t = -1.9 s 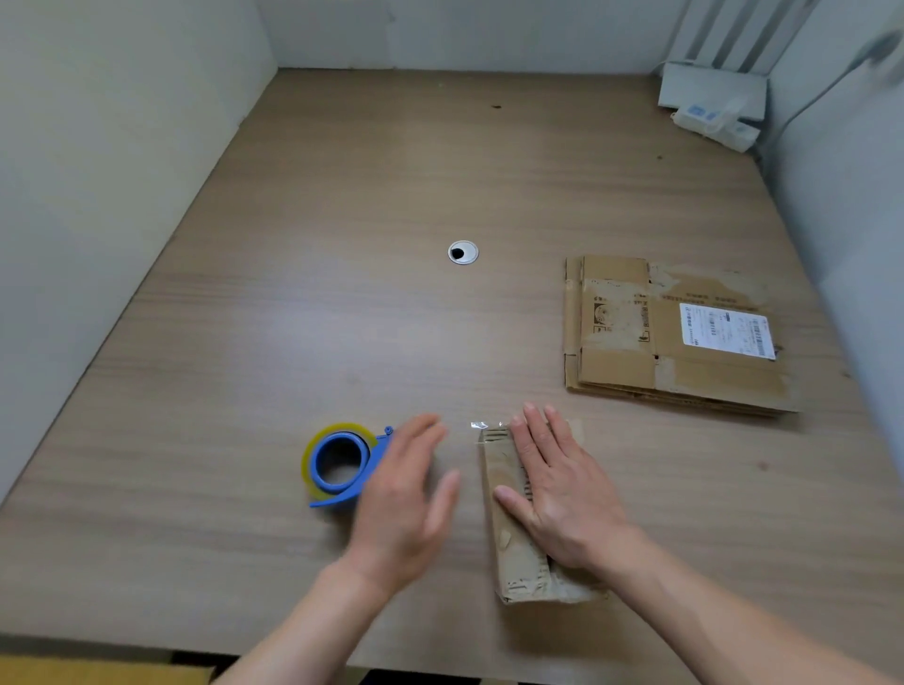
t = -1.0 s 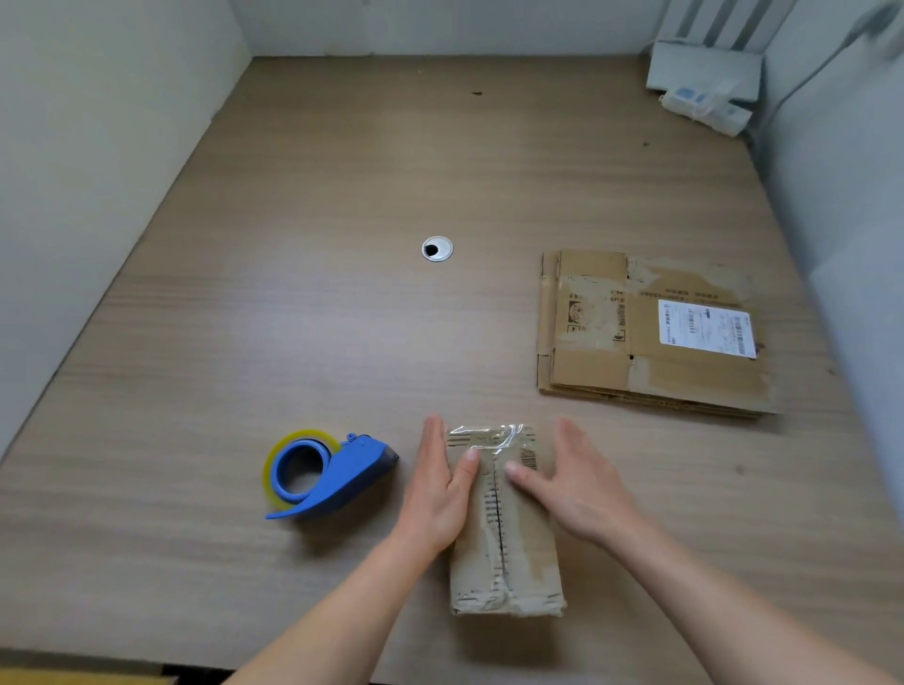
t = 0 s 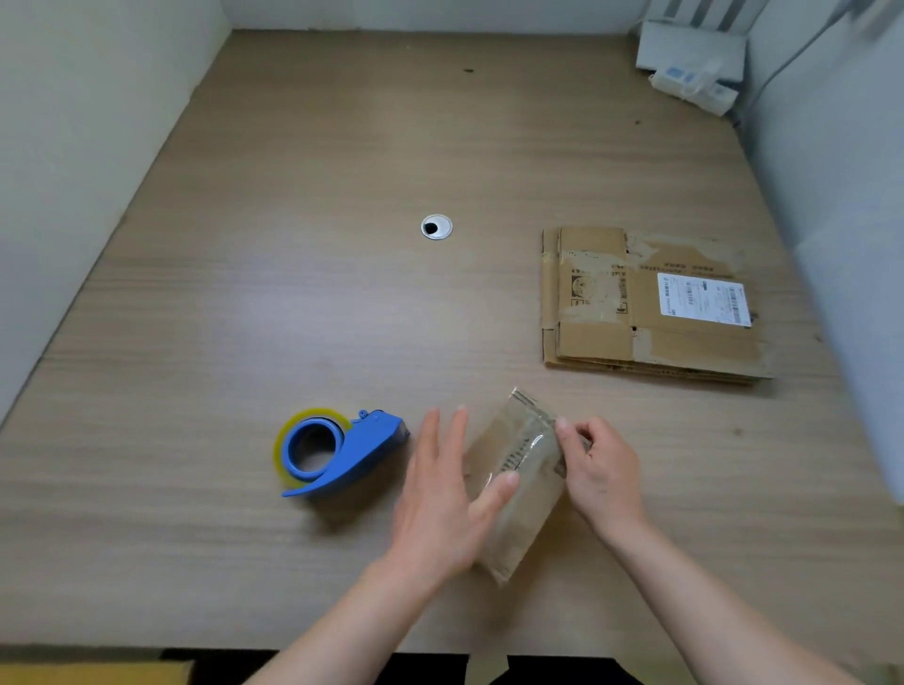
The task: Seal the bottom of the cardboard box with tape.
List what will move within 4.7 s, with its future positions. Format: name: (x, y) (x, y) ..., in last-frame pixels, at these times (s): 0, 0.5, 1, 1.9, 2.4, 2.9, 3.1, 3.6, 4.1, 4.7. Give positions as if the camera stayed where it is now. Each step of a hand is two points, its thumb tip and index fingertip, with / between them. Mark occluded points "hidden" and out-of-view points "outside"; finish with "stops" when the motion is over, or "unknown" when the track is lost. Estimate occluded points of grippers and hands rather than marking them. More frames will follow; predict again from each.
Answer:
small narrow cardboard box: (514, 483) (549, 492) (551, 536) (562, 542) (557, 548) stops
blue tape dispenser with yellow roll: (339, 452) (339, 452) (339, 452) (348, 446) (360, 425) (437, 399) (449, 398) (465, 397) (456, 406) (450, 405)
left hand: (509, 476)/(456, 404) (488, 459)/(479, 416) (539, 448)/(530, 444) (384, 483)/(339, 440) (353, 476)/(342, 459) (421, 455)/(415, 432) (435, 455)/(431, 431) (450, 453)/(447, 422) (439, 456)/(439, 435) (430, 453)/(428, 431)
right hand: (560, 419)/(565, 443) (595, 509)/(649, 452) (565, 567)/(591, 515) (556, 442)/(549, 428) (520, 446)/(518, 408) (534, 433)/(502, 402) (552, 438)/(522, 398) (572, 441)/(549, 400) (540, 445)/(535, 424) (533, 428)/(522, 425)

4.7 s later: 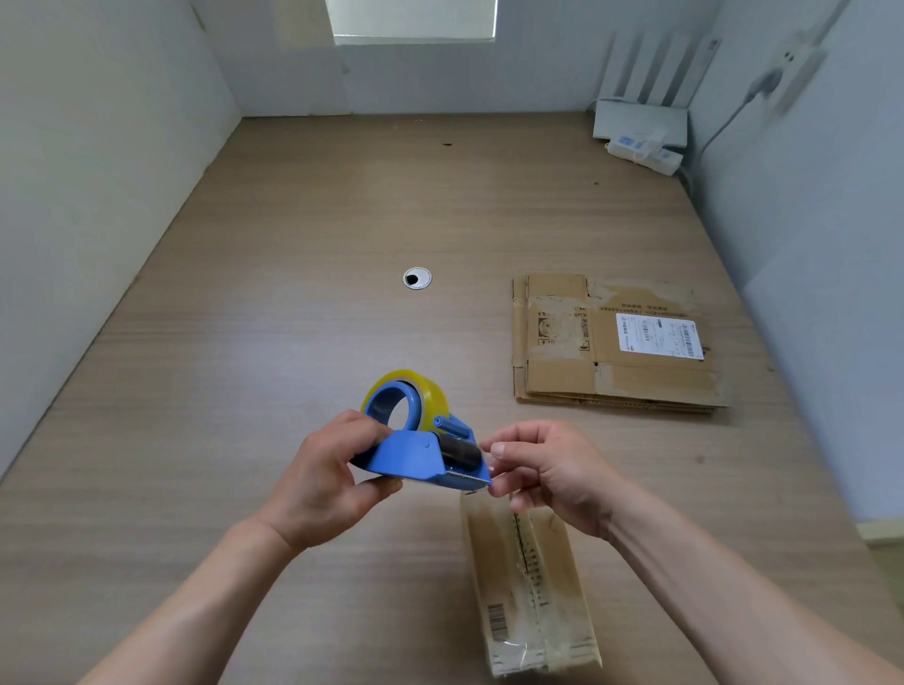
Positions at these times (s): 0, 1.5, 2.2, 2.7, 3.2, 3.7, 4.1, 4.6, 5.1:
blue tape dispenser with yellow roll: (421, 436) (421, 432) (400, 443) (389, 486) (382, 502) (382, 500) (388, 503) (387, 502) (361, 503)
left hand: (397, 477)/(394, 456) (396, 468)/(385, 451) (373, 482)/(352, 467) (384, 485)/(356, 482) (387, 497)/(351, 496) (389, 491)/(355, 492) (399, 493)/(365, 495) (394, 495)/(362, 496) (365, 497)/(334, 497)
right hand: (490, 452)/(481, 451) (501, 420)/(500, 441) (507, 418)/(521, 425) (531, 445)/(539, 449) (565, 465)/(572, 475) (558, 472)/(563, 482) (552, 476)/(578, 462) (490, 531)/(506, 459) (485, 537)/(504, 461)

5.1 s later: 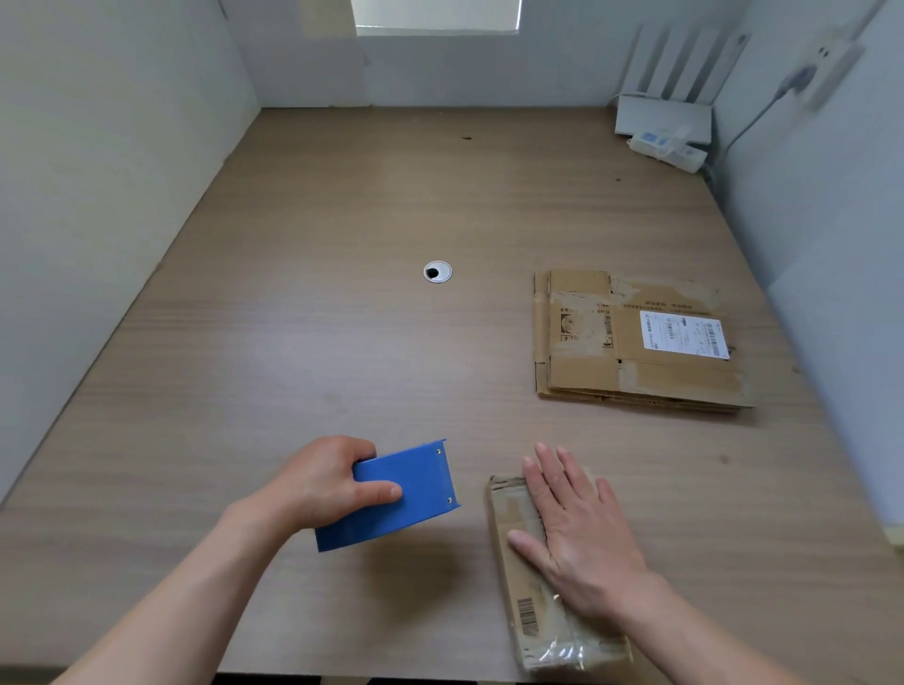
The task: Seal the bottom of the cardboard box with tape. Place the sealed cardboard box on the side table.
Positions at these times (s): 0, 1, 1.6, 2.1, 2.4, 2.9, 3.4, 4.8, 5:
small narrow cardboard box: (557, 573) (549, 574) (552, 569) (555, 573) (538, 548) (533, 512) (540, 514) (644, 558) (629, 549)
blue tape dispenser with yellow roll: (386, 494) (353, 458) (346, 468) stops
left hand: (393, 487)/(360, 487) (378, 486)/(354, 449) (500, 486)/(486, 458) (531, 464)/(530, 480) (518, 446)/(476, 421) (527, 596)/(509, 483) (495, 585)/(510, 485) (565, 572)/(576, 585) (553, 534)/(553, 541)
right hand: (511, 531)/(530, 455) (509, 529)/(531, 453) (546, 496)/(564, 455) (555, 473)/(539, 477) (570, 458)/(571, 488) (558, 467)/(597, 439) (552, 492)/(599, 450) (673, 522)/(708, 471) (685, 533)/(671, 489)

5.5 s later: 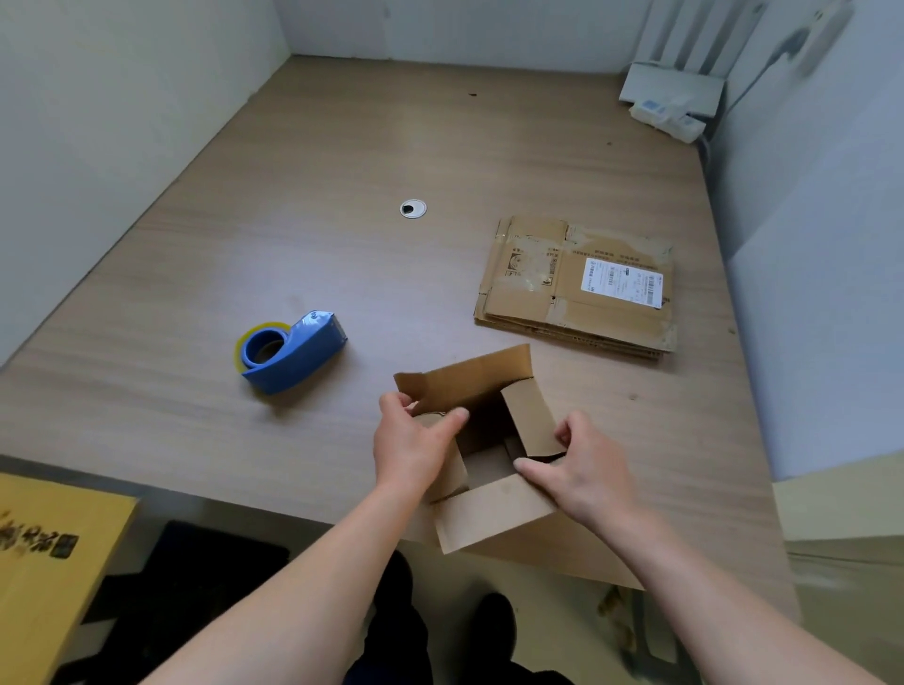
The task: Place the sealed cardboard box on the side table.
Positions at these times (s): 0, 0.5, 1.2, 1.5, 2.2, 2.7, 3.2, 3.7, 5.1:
small narrow cardboard box: (484, 449) (486, 469) (433, 487) (175, 590) outside outside hidden hidden hidden
left hand: (458, 406)/(413, 400) (402, 524)/(425, 452) (396, 496)/(397, 465) (234, 575)/(227, 512) outside outside outside unknown
right hand: (516, 459)/(555, 443) (554, 398)/(564, 415) (482, 511)/(506, 447) (314, 571)/(321, 492) outside outside outside unknown

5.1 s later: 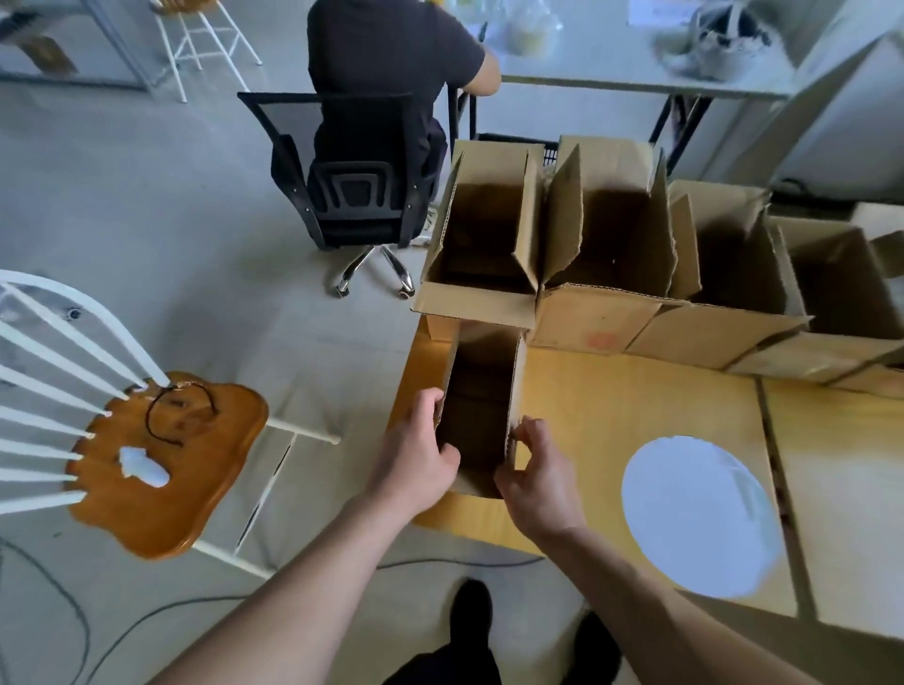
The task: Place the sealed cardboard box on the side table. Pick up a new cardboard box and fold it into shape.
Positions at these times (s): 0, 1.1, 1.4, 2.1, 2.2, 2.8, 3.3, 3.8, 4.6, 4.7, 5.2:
small narrow cardboard box: (480, 407) (738, 616) hidden hidden hidden hidden hidden hidden hidden hidden hidden
left hand: (449, 444)/(443, 394) outside outside unknown
right hand: (502, 469)/(511, 434) outside outside unknown

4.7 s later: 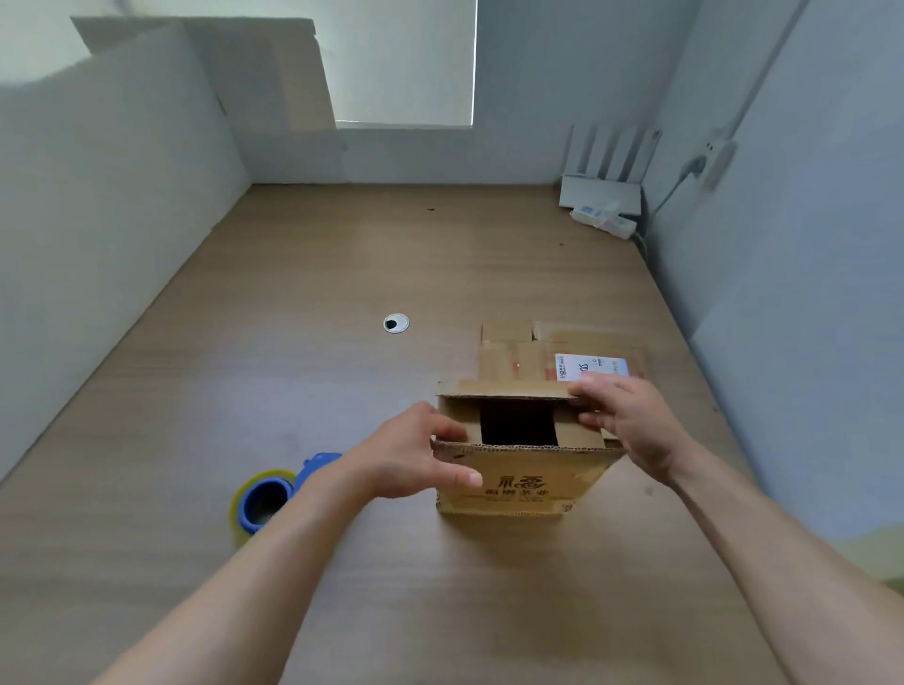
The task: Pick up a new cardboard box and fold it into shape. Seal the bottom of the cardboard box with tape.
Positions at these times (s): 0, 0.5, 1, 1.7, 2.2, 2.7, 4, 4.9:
cardboard box with white shipping label: (523, 448) (521, 449) (501, 497) (501, 463) (476, 469) (476, 476) (465, 523) (443, 519)
left hand: (485, 473)/(467, 444) (478, 418)/(469, 380) (466, 464)/(446, 449) (422, 407)/(413, 396) (415, 504)/(410, 495) (420, 497)/(411, 484) (423, 548)/(414, 471) (393, 507)/(389, 497)
right hand: (573, 388)/(564, 399) (572, 413)/(571, 422) (540, 443)/(554, 445) (570, 399)/(557, 403) (509, 552)/(531, 512) (507, 509)/(528, 507) (494, 550)/(542, 467) (448, 542)/(451, 509)

